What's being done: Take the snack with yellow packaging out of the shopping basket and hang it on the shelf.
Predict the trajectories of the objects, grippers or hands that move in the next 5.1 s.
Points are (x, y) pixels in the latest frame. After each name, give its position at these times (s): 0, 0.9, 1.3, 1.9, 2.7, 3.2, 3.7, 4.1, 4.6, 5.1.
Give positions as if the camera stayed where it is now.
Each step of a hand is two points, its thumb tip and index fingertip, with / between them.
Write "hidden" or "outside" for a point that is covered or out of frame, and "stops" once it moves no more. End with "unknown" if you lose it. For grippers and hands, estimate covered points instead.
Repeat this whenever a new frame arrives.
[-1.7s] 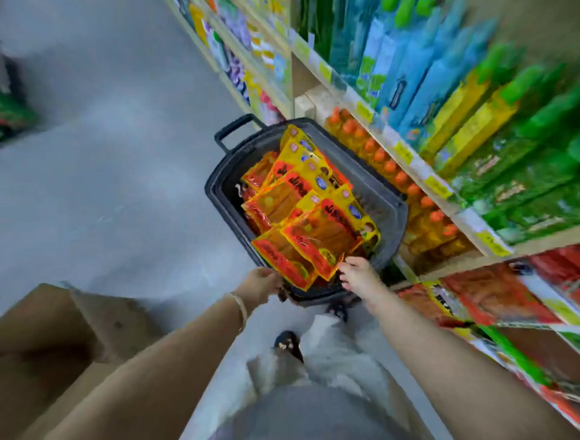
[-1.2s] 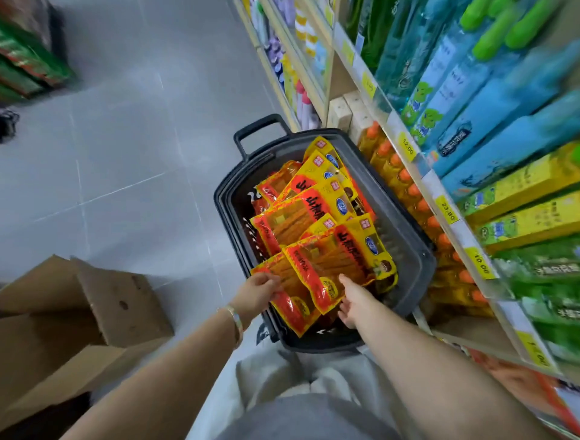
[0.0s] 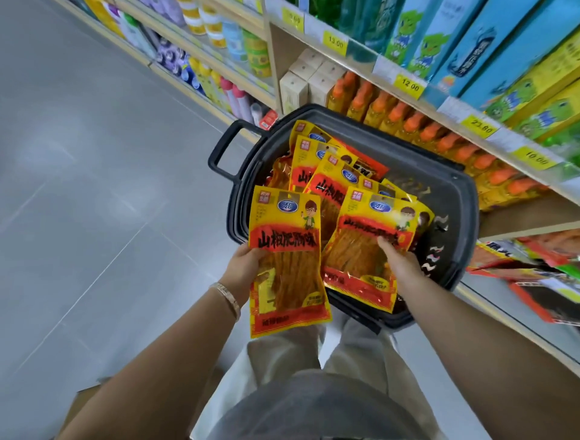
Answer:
yellow snack packet: (367, 248) outside outside hidden hidden hidden hidden hidden hidden hidden
yellow snack packet: (287, 261) (522, 359) outside hidden hidden hidden hidden hidden hidden hidden
left hand: (267, 250)/(273, 247) (517, 303)/(526, 302) outside unknown
right hand: (377, 237)/(390, 252) outside outside unknown

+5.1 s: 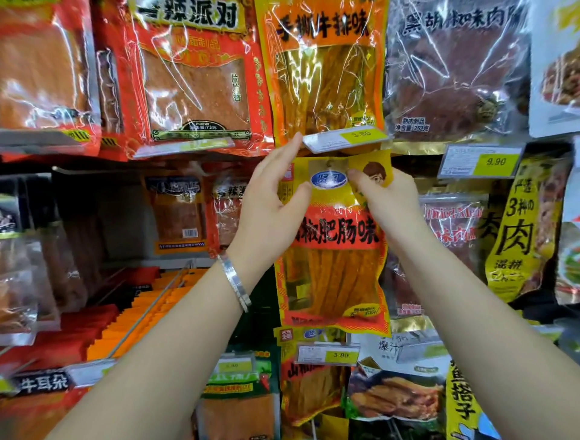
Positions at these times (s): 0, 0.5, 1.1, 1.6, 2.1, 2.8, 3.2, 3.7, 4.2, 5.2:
yellow snack packet: (333, 243) (323, 233) (312, 223) (303, 215) (263, 259) stops
left hand: (306, 181)/(300, 128) (292, 224)/(284, 194) (289, 260)/(284, 232) (290, 253)/(283, 223) (240, 394)/(243, 389) unknown
right hand: (350, 169)/(357, 187) (347, 190)/(361, 186) (331, 256)/(332, 219) (322, 241)/(318, 208) (300, 413)/(297, 403) unknown

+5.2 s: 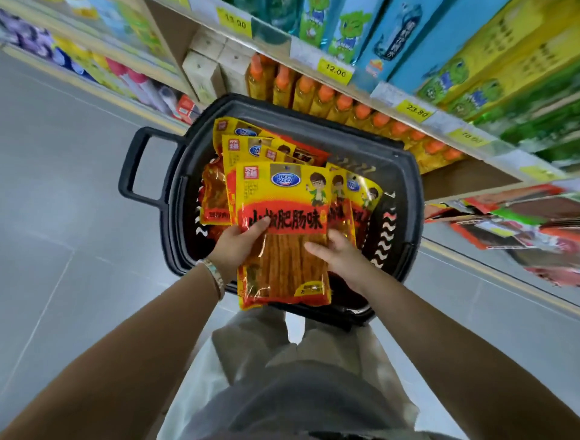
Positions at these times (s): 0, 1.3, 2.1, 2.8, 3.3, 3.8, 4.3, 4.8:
yellow snack packet: (284, 233) (319, 254) outside hidden hidden hidden hidden hidden
yellow snack packet: (361, 207) (407, 251) outside hidden hidden hidden hidden hidden
left hand: (274, 218)/(266, 221) (312, 211)/(317, 214) outside unknown
right hand: (304, 241)/(305, 236) (439, 265)/(436, 265) outside unknown

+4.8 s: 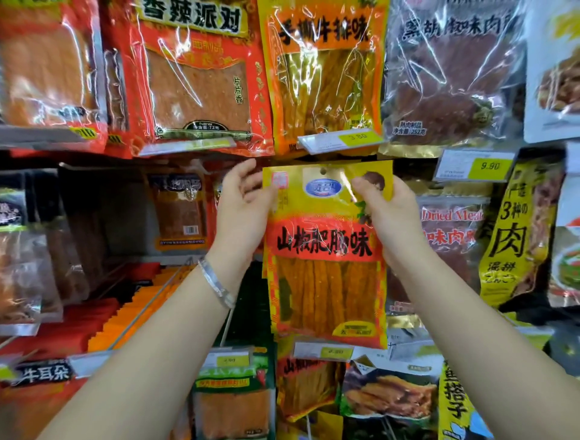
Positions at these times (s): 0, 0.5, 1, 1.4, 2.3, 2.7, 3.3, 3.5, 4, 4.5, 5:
yellow snack packet: (328, 252) (339, 240) (323, 226) (312, 220) (289, 231) hidden hidden hidden hidden hidden hidden
left hand: (274, 182)/(262, 163) (299, 187)/(295, 144) (296, 235)/(290, 194) (294, 264)/(294, 221) (254, 340)/(262, 329) outside unknown
right hand: (351, 177)/(352, 181) (356, 173)/(363, 183) (350, 198)/(380, 171) (335, 237)/(336, 215) (299, 324)/(296, 325) outside outside outside outside outside outside

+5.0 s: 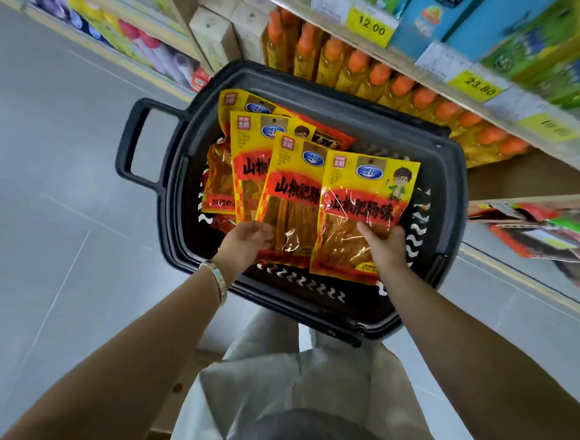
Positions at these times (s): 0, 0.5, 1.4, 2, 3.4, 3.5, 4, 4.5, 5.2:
yellow snack packet: (362, 219) (256, 237) (245, 231) outside hidden hidden hidden hidden hidden
yellow snack packet: (294, 201) (316, 187) (333, 232) outside hidden hidden hidden hidden hidden
left hand: (264, 230)/(270, 227) (236, 187)/(231, 194) (217, 173)/(223, 183) outside unknown
right hand: (358, 221)/(378, 224) (301, 211)/(301, 224) (346, 221)/(345, 220) outside unknown

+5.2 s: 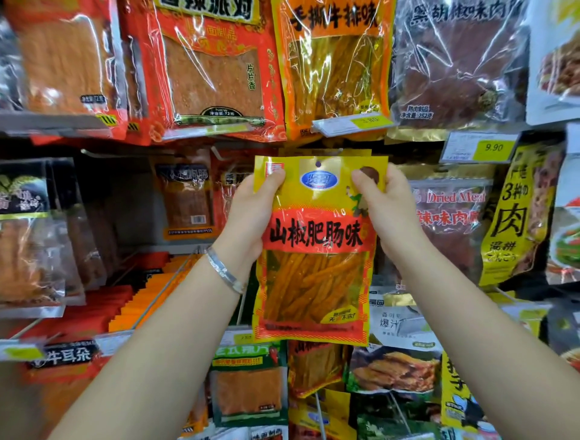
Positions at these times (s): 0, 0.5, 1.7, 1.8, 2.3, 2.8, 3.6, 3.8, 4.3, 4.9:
yellow snack packet: (316, 249) (349, 223) (317, 206) (318, 206) (304, 239) hidden hidden hidden hidden hidden
left hand: (282, 170)/(284, 173) (311, 166)/(305, 126) (299, 233)/(300, 194) (300, 233)/(302, 201) outside/(244, 432) unknown
right hand: (352, 170)/(352, 177) (372, 151)/(373, 155) (339, 210)/(327, 185) (334, 210)/(328, 186) (278, 396)/(274, 387) outside outside outside outside outside

